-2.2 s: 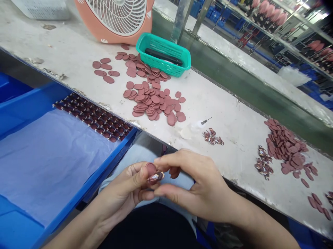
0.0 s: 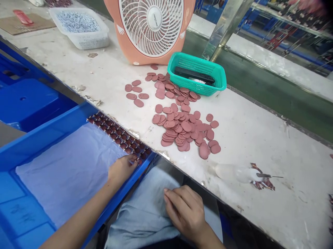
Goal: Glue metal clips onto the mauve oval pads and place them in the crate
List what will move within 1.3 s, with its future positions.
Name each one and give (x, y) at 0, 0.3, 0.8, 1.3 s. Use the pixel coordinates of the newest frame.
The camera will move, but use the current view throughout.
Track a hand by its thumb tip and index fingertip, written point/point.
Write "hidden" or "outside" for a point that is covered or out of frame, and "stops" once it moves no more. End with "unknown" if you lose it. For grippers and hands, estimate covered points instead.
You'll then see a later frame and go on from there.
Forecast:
clear glue bottle: (235, 173) (235, 173) (238, 174) (243, 210)
left hand: (139, 162)/(135, 159) (137, 158)/(135, 156) (209, 188)/(212, 159) (204, 206)/(209, 202)
right hand: (168, 195)/(164, 192) (210, 208)/(212, 206) (229, 178)/(233, 170) (213, 213)/(213, 195)

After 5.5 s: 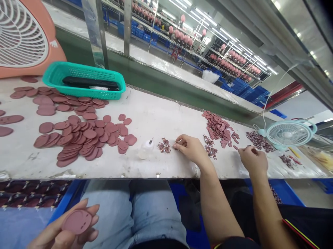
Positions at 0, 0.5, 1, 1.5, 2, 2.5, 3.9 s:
mauve oval pad: hidden (88, 225) (94, 236) (89, 240) (88, 245) outside (72, 245)
metal clip: (174, 147) (167, 159) (103, 224) (95, 240) outside outside (73, 240)
right hand: (174, 145)/(176, 143) (165, 159)/(167, 156) (104, 233)/(102, 223) (100, 242)/(94, 239) outside outside (85, 243)/(72, 235)

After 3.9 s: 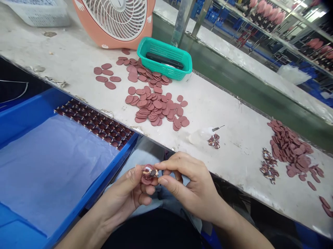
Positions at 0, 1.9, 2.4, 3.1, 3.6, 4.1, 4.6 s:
clear glue bottle: (200, 136) (200, 136) (200, 136) (200, 137) (203, 139) (185, 151) (172, 169)
mauve oval pad: (148, 175) hidden (46, 116) (51, 116) stops
metal clip: (151, 172) hidden (41, 117) (46, 114) stops
mauve oval pad: hidden hidden hidden hidden (140, 121) (157, 154) (146, 177)
right hand: (159, 179)/(152, 168) (128, 170)/(121, 169) unknown

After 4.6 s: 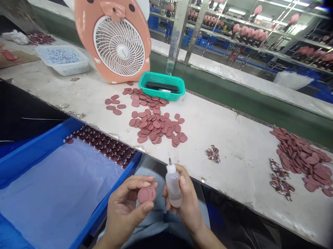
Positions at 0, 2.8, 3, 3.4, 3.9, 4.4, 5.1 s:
clear glue bottle: (173, 187) (206, 214) (204, 212) (197, 156) (190, 150) stops
mauve oval pad: (147, 194) (150, 194) (150, 194) hidden hidden hidden (159, 202)
metal clip: hidden hidden hidden hidden (215, 154) (217, 176) (167, 198)
left hand: (154, 200)/(149, 186) (151, 195)/(155, 184) (153, 195)/(156, 185) unknown
right hand: (176, 177)/(167, 169) (194, 228)/(191, 193) (196, 222)/(191, 192) (187, 162)/(192, 143) (213, 158)/(214, 153) (221, 176)/(210, 166) (167, 206)/(164, 197)

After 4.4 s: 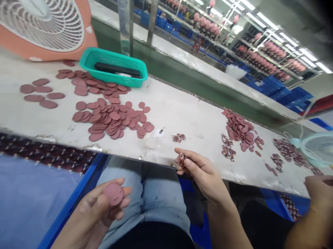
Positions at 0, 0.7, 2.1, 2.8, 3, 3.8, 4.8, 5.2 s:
mauve oval pad: hidden (114, 209) (116, 223) (120, 210) (121, 210) (128, 203) (124, 205) (120, 204)
metal clip: (181, 160) (123, 202) (121, 246) (124, 220) (126, 219) (128, 196) (125, 200) (121, 201)
right hand: (183, 159)/(175, 152) (124, 211)/(118, 203) (126, 237)/(108, 241) (131, 218)/(121, 220) (133, 216)/(123, 218) (141, 192)/(133, 187) (127, 204)/(122, 203) (124, 205)/(119, 204)

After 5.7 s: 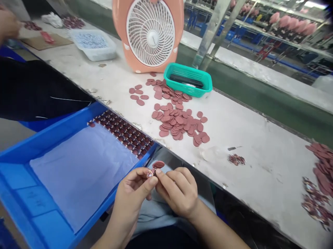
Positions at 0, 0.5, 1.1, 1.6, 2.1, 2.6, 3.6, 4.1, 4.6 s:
clear glue bottle: (214, 153) (214, 153) (214, 153) (214, 153) (218, 152) (201, 172) (224, 200) (244, 226) (239, 223)
mauve oval pad: (158, 165) (99, 132) (96, 127) stops
metal clip: (152, 173) (94, 132) (92, 126) (95, 124) stops
mauve oval pad: (164, 133) (164, 133) (164, 133) (164, 133) (163, 141) (180, 177) (183, 189) (182, 188) (181, 187)
left hand: (159, 177)/(153, 176) (101, 131)/(98, 134) (98, 126)/(94, 126) (96, 121)/(90, 119) (156, 147)/(163, 145) (179, 184)/(178, 171) (185, 191)/(181, 176) stops
right hand: (157, 179)/(154, 171) (158, 180)/(152, 177) (164, 173)/(160, 174) (174, 180)/(174, 173) (210, 157)/(215, 149) (183, 173)/(185, 163) unknown

